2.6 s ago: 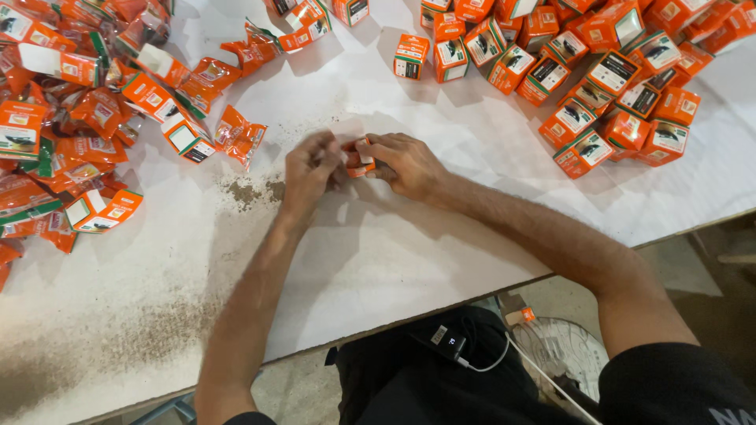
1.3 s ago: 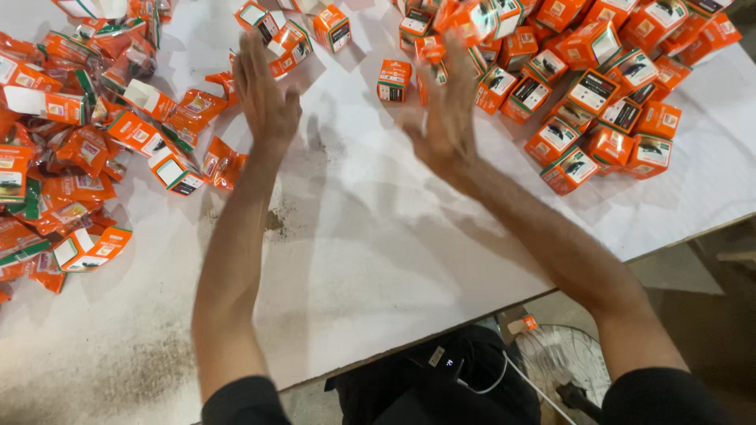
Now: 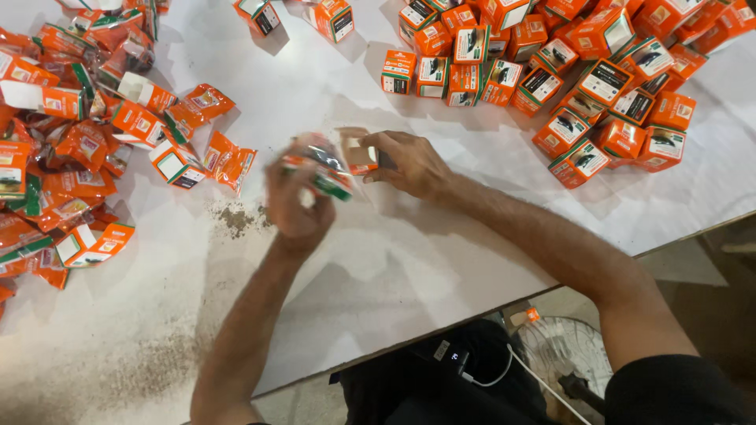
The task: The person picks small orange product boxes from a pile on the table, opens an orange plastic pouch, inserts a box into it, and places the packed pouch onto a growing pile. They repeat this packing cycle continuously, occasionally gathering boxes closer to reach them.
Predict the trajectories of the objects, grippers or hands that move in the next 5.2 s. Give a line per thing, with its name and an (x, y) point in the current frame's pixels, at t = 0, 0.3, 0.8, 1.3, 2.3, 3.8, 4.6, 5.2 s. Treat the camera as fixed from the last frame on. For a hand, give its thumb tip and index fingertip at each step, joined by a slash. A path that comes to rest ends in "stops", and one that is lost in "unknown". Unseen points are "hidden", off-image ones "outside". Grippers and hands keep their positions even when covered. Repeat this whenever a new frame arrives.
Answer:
orange plastic pouch with part: (317, 166) (357, 158) (353, 157) (352, 160) hidden hidden hidden hidden
small orange product box: (177, 164) (177, 164) (177, 164) (177, 164) (177, 164) (354, 167) (350, 171) (348, 175)
orange plastic pouch with part: (228, 161) (228, 161) (228, 161) (228, 161) (228, 161) (313, 175) (347, 168) hidden
left hand: (316, 177)/(311, 162) (359, 169)/(357, 145) (344, 154)/(329, 133) (333, 156)/(343, 149) (363, 177)/(361, 174) (335, 176)/(308, 169) (341, 159)/(324, 150) (333, 162)/(332, 165)
right hand: (368, 182)/(367, 143) (368, 182)/(376, 142) (364, 184)/(367, 135) (371, 178)/(353, 146) (367, 177)/(372, 140) (361, 192)/(354, 154) (360, 195)/(358, 141) (366, 193)/(351, 174)

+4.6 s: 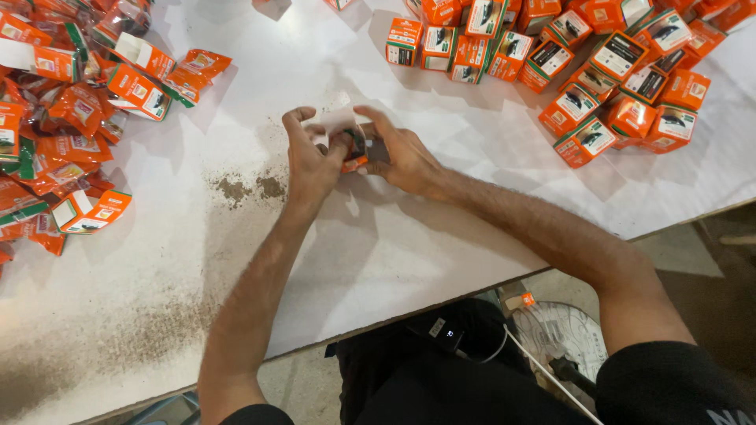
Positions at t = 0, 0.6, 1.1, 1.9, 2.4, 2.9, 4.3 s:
small orange product box: (351, 148) (349, 152) (356, 151) outside hidden hidden hidden
small orange product box: (138, 92) (138, 92) (138, 92) (138, 92) (359, 123) (339, 141) (355, 148)
orange plastic pouch with part: (196, 74) (196, 74) (196, 74) (196, 74) (196, 74) (278, 109) (344, 147)
left hand: (342, 135)/(325, 126) (334, 138)/(332, 141) (353, 163)/(350, 143) (165, 102)/(103, 70) (336, 111)/(330, 125) (276, 118)/(268, 97) (346, 150)/(333, 131)
right hand: (360, 173)/(360, 117) (367, 171)/(351, 150) (360, 168)/(366, 129) (374, 105)/(393, 46) (357, 156)/(363, 95) (355, 172)/(350, 109) (360, 172)/(336, 115)

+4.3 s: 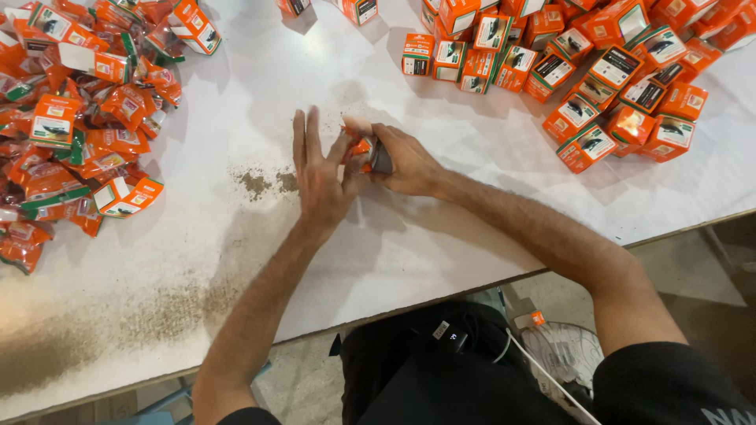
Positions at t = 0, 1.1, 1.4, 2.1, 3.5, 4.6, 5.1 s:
small orange product box: (358, 9) (358, 9) hidden hidden (381, 108) (376, 148) (368, 148)
orange plastic pouch with part: (162, 85) (162, 85) (162, 85) (162, 85) (161, 89) (362, 136) (361, 145)
left hand: (361, 155)/(350, 137) (348, 154)/(354, 147) (353, 143)/(355, 145) (363, 165)/(364, 154) (192, 116)/(174, 84) (358, 147)/(349, 130) (352, 157)/(348, 131)
right hand: (373, 176)/(353, 122) (384, 175)/(358, 145) (383, 176)/(367, 138) (378, 172)/(380, 143) (385, 137)/(389, 94) (371, 175)/(364, 132) (370, 173)/(362, 124)

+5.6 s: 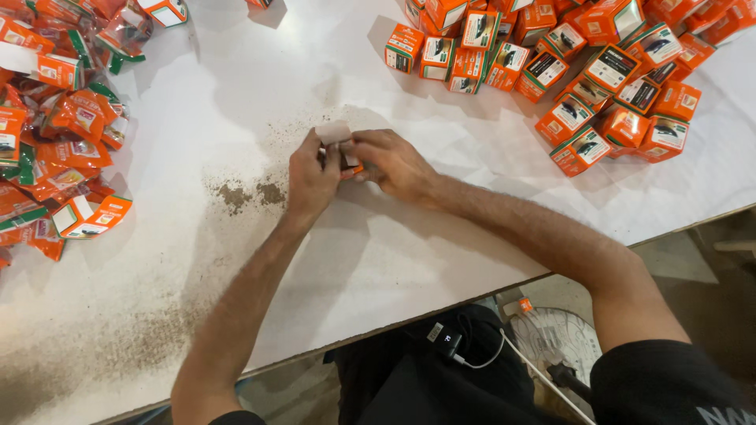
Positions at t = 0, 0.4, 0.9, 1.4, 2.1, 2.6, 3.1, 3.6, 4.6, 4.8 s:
small orange product box: hidden hidden hidden outside (386, 114) (384, 109) (369, 102) (361, 131) (356, 153) (353, 156)
orange plastic pouch with part: hidden hidden hidden hidden hidden outside (277, 107) (319, 129) (350, 150) hidden
small orange product box: (163, 9) (163, 9) (163, 9) (163, 9) (163, 9) (137, 36) (121, 129) stops
left hand: (334, 143)/(338, 136) (349, 169)/(346, 156) (345, 182)/(347, 158) outside outside outside (277, 129)/(256, 91) (316, 139)/(318, 123) (354, 133)/(341, 137) (351, 144)/(345, 133)
right hand: (358, 177)/(346, 144) (354, 176)/(363, 142) (366, 168)/(354, 157) (364, 162)/(355, 113) (387, 152)/(393, 104) (388, 151)/(390, 105) (373, 134)/(378, 92) (371, 157)/(366, 118) (360, 173)/(359, 129) (360, 169)/(351, 135)

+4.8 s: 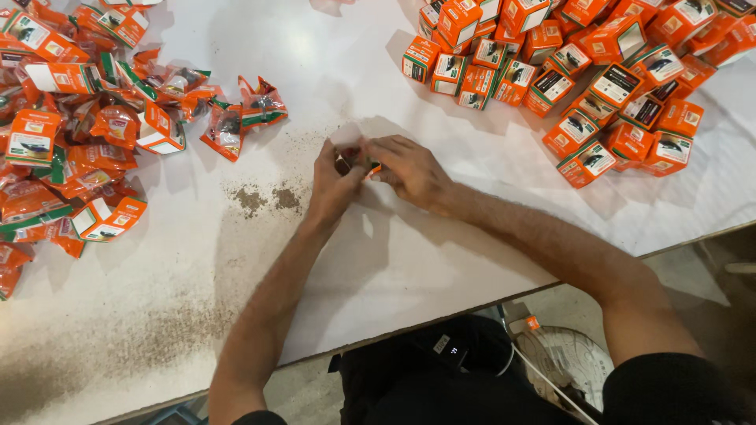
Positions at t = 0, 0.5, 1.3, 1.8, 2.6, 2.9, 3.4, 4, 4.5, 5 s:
orange plastic pouch with part: (261, 102) (261, 102) (261, 102) (261, 102) (299, 126) (349, 145) (373, 161) hidden hidden hidden
small orange product box: hidden hidden hidden hidden (367, 146) (383, 159) (381, 163) (365, 176) (375, 186) (377, 189)
small orange product box: (161, 128) (161, 128) (161, 128) (161, 128) (180, 191) (183, 205) stops
left hand: (364, 154)/(358, 144) (354, 153)/(357, 134) (363, 188)/(367, 163) (222, 38)/(174, 8) (308, 134)/(301, 114) (354, 162)/(341, 158) (367, 160)/(366, 146) (361, 176)/(359, 164) (363, 192)/(367, 167) (375, 203)/(373, 192)
right hand: (372, 178)/(365, 145) (371, 177)/(376, 155) (377, 181)/(369, 157) (374, 162)/(368, 118) (376, 167)/(373, 111) (379, 175)/(376, 142) (375, 188)/(374, 132) (382, 193)/(368, 162) (379, 203)/(379, 176) (382, 202)/(376, 186)

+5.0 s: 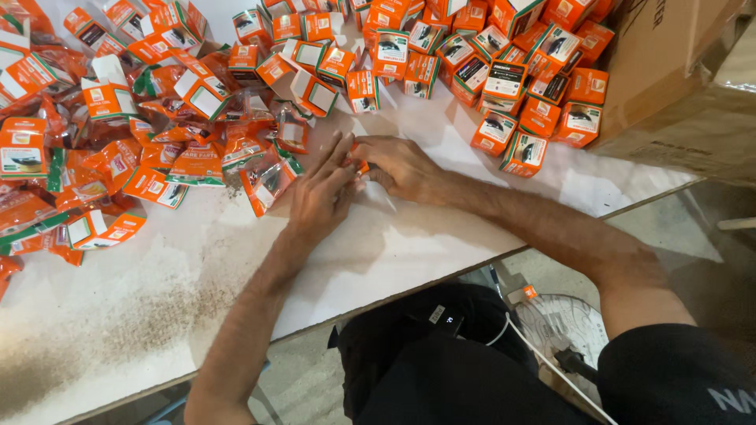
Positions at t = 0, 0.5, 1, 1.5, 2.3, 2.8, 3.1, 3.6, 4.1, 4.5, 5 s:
orange plastic pouch with part: (268, 179) (268, 179) (263, 168) (345, 173) (343, 167) (341, 172) hidden hidden hidden hidden hidden
small orange product box: (358, 163) outside hidden hidden hidden hidden hidden hidden hidden hidden hidden
small orange product box: (314, 93) (319, 91) (344, 169) (371, 166) (349, 170) (342, 170) (343, 171) (353, 174) (345, 172) hidden hidden
left hand: (357, 178)/(354, 167) (327, 89)/(305, 54) (280, 184)/(274, 151) (353, 185)/(345, 169) (339, 171)/(309, 140) (319, 174)/(341, 167) (343, 170)/(342, 161) (345, 188)/(344, 172) (349, 196)/(347, 180) (339, 138)/(296, 95) (291, 110)/(278, 94)
right hand: (364, 176)/(356, 160) (376, 123)/(395, 54) (356, 188)/(350, 147) (358, 193)/(359, 155) (358, 197)/(352, 150) (368, 191)/(347, 161) (361, 187)/(355, 164) (361, 187)/(364, 158) (357, 190)/(342, 169) (377, 122)/(383, 82) (358, 178)/(347, 143)

